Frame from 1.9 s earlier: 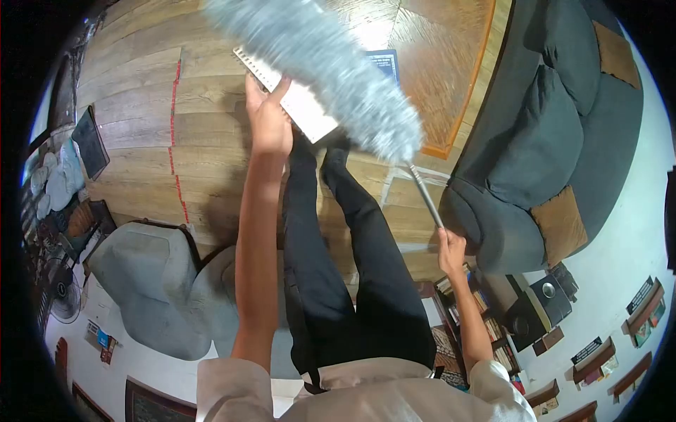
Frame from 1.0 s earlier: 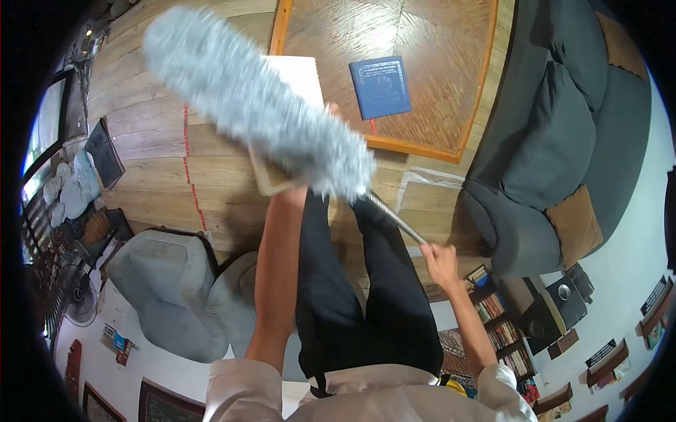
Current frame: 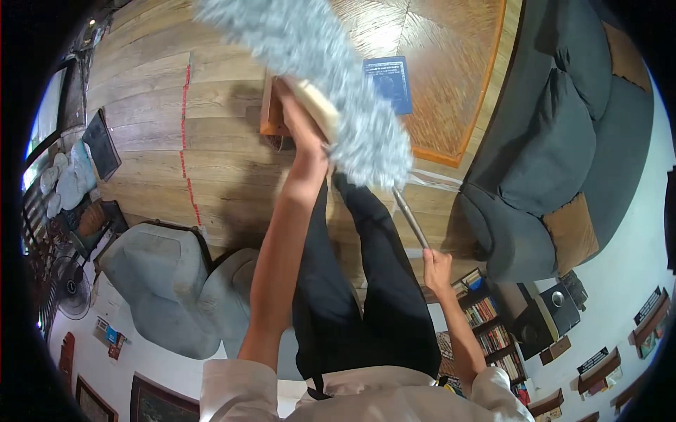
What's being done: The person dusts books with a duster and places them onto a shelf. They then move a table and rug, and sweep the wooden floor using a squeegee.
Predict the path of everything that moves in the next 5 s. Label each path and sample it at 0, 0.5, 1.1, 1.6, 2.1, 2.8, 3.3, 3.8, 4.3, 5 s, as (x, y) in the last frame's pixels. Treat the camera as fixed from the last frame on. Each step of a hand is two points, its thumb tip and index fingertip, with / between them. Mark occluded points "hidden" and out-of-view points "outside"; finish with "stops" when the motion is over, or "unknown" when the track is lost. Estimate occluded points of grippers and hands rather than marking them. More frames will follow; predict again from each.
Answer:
grey fluffy duster: (343, 100) (339, 120) (414, 94) (483, 75) (457, 104) (462, 136) (405, 116) (420, 112) (463, 98) (451, 95)
white spiral notebook: (317, 105) (329, 67) (322, 93) (321, 87) (353, 73) (344, 71) stops
blue hardcover book: (387, 85) (387, 85) (387, 85) (387, 85) (387, 85) (475, 109) (541, 126) (525, 127) (510, 120) (483, 134)
left hand: (285, 90)/(305, 88) (288, 90)/(274, 74) (296, 104)/(289, 85) (302, 74)/(291, 61) (356, 86)/(332, 69) (420, 86)/(403, 76) (411, 104)/(408, 81) (377, 102)/(378, 85) (368, 105)/(362, 79) (382, 129)/(367, 92)
right hand: (424, 248)/(429, 259) (448, 248)/(456, 261) (468, 226)/(473, 244) (483, 201)/(477, 223) (456, 226)/(451, 246) (452, 249)/(444, 266) (447, 244)/(447, 258) (475, 240)/(477, 256) (474, 231)/(470, 251) (456, 232)/(453, 249)

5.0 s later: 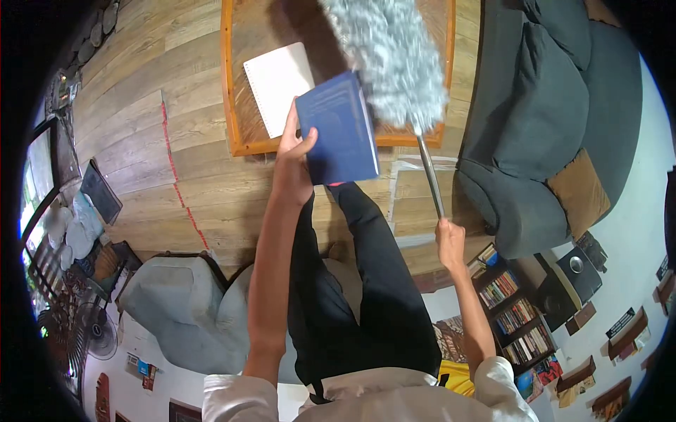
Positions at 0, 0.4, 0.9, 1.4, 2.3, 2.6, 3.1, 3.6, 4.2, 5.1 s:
grey fluffy duster: (401, 74) (378, 89) (344, 112) (331, 107) (399, 91) (384, 82) (363, 21) (348, 4) stops
white spiral notebook: (280, 87) (280, 87) (280, 87) (280, 87) (280, 87) (280, 87) (280, 87) (279, 96) (433, 388) (431, 406)
blue hardcover book: (338, 130) (329, 138) (282, 141) (277, 119) (288, 118) (279, 128) (276, 79) (279, 86) (412, 329) (431, 391)
left hand: (322, 132)/(305, 97) (312, 131)/(314, 104) (238, 104)/(280, 92) (236, 105)/(284, 83) (280, 145)/(289, 88) (278, 149)/(280, 98) (303, 80)/(242, 77) (269, 93)/(248, 99) (397, 343)/(385, 323) (447, 379)/(443, 370)
right hand: (441, 219)/(443, 237) (442, 227)/(448, 243) (437, 254)/(442, 262) (422, 253)/(428, 264) (453, 234)/(458, 251) (457, 202)/(464, 218) (417, 97)/(425, 89) (305, 89)/(317, 88) (446, 328)/(449, 300) (422, 401)/(422, 390)

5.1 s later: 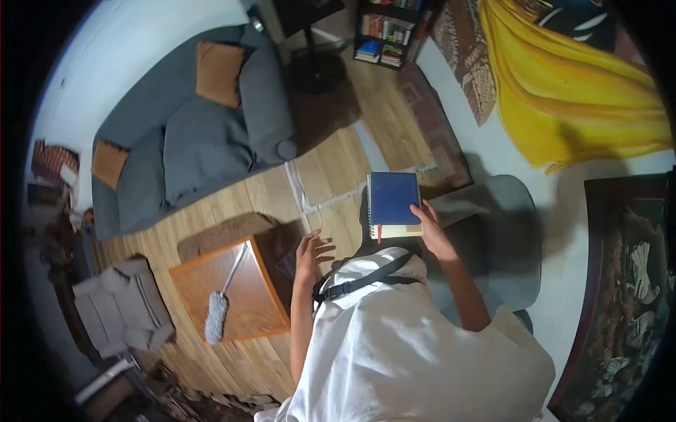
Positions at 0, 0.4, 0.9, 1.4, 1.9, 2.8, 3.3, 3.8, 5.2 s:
white spiral notebook: (394, 211) (431, 114) (400, 70) (388, 59) (389, 51) (389, 54) (392, 53) hidden hidden
blue hardcover book: (394, 198) (427, 116) (399, 74) (388, 57) (389, 50) (390, 51) (393, 49) hidden hidden
left hand: (313, 237)/(320, 232) (354, 127)/(357, 133) (390, 77)/(389, 81) (382, 61)/(380, 63) (386, 44)/(383, 44) (388, 45)/(385, 45) (387, 49)/(383, 48) (352, 121)/(351, 125) (463, 194)/(459, 199)
right hand: (414, 206)/(410, 200) (443, 126)/(440, 127) (409, 80)/(410, 86) (392, 61)/(395, 62) (394, 48)/(396, 47) (394, 54)/(395, 53) (394, 57)/(395, 53) (454, 116)/(452, 115) (439, 83)/(438, 87)

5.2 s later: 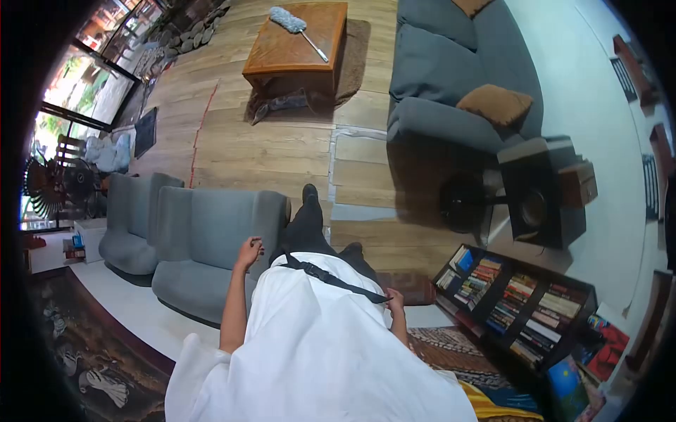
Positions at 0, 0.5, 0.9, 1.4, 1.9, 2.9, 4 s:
orange wooden coffee table: (299, 40) (299, 40) (299, 40) (299, 40) (299, 40) (301, 79) (310, 54)
brown rug: (317, 90) (317, 90) (317, 90) (317, 90) (289, 106) (319, 38) (319, 38)
left hand: (260, 241)/(260, 238) (244, 233)/(245, 240) (251, 122)/(253, 123) (253, 117)/(252, 120) (257, 114)/(259, 108) (242, 63)/(244, 68) (236, 131)/(238, 136)
right hand: (389, 289)/(387, 288) (371, 199)/(371, 203) (352, 132)/(354, 137) (299, 102)/(303, 103) (308, 104)/(310, 100) (333, 53)/(333, 62) (311, 57)/(317, 54)

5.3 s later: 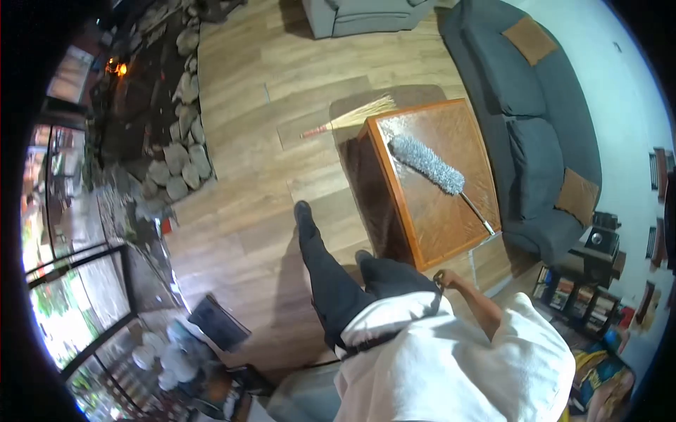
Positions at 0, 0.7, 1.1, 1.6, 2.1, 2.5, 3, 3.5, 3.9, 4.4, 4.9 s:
grey fluffy duster: (439, 174) (439, 174) (439, 174) (439, 174) (439, 174) (439, 174) (439, 174) (430, 186) (416, 140) (417, 36) outside
straw hand broom: (351, 117) (351, 117) (351, 117) (351, 117) (356, 112) (379, 55) (402, 51) (388, 61) (375, 21) outside outside
left hand: (345, 357)/(345, 356) (231, 43)/(234, 42) (287, 23)/(288, 29) (339, 64)/(339, 68) (343, 64)/(343, 68) (337, 55)/(335, 62) (370, 43)/(367, 43) (369, 68)/(368, 71) (345, 38)/(336, 38) outside/(292, 1) outside
right hand: (434, 279)/(434, 278) (350, 219)/(350, 226) (327, 98)/(332, 109) (306, 119)/(307, 123) (323, 114)/(326, 123) (335, 50)/(341, 56) (383, 130)/(380, 132) (467, 198)/(470, 195) (457, 164)/(462, 166) (385, 39)/(388, 43) outside

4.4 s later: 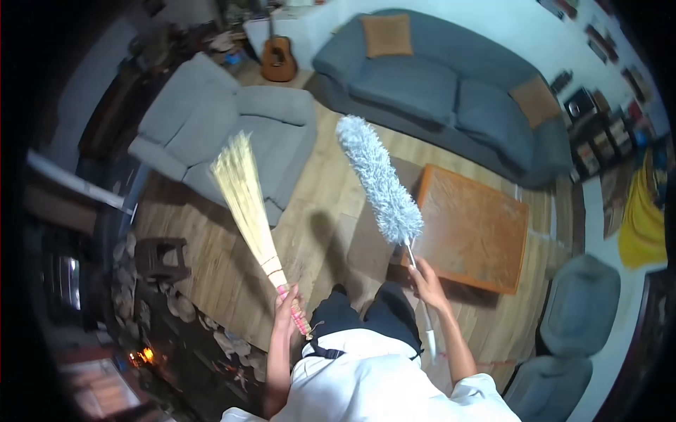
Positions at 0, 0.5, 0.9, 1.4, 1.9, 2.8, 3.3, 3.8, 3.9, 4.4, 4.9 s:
grey fluffy duster: (390, 203) (218, 199) (146, 221) (117, 200) (115, 158) (148, 100) (159, 74) (176, 57) (181, 54) (194, 39) (201, 37)
straw hand broom: (259, 234) (231, 252) (156, 269) (128, 227) (110, 193) (121, 120) (131, 109) (152, 73) (158, 64) (175, 50) (185, 46)
left hand: (292, 288)/(294, 294) (259, 301)/(263, 288) (164, 306)/(178, 305) (133, 253)/(133, 248) (110, 212)/(110, 215) (114, 130)/(113, 133) (126, 115)/(126, 116) (145, 78)/(145, 79) (151, 68)/(151, 69) (170, 50)/(170, 52) (178, 45)/(177, 46)
right hand: (412, 269)/(408, 262) (240, 246)/(236, 246) (149, 255)/(148, 254) (124, 242)/(127, 244) (117, 175)/(120, 179) (135, 118)/(134, 123) (148, 85)/(148, 90) (162, 69)/(164, 70) (167, 65)/(168, 67) (191, 42)/(193, 43) (205, 38)/(206, 37)

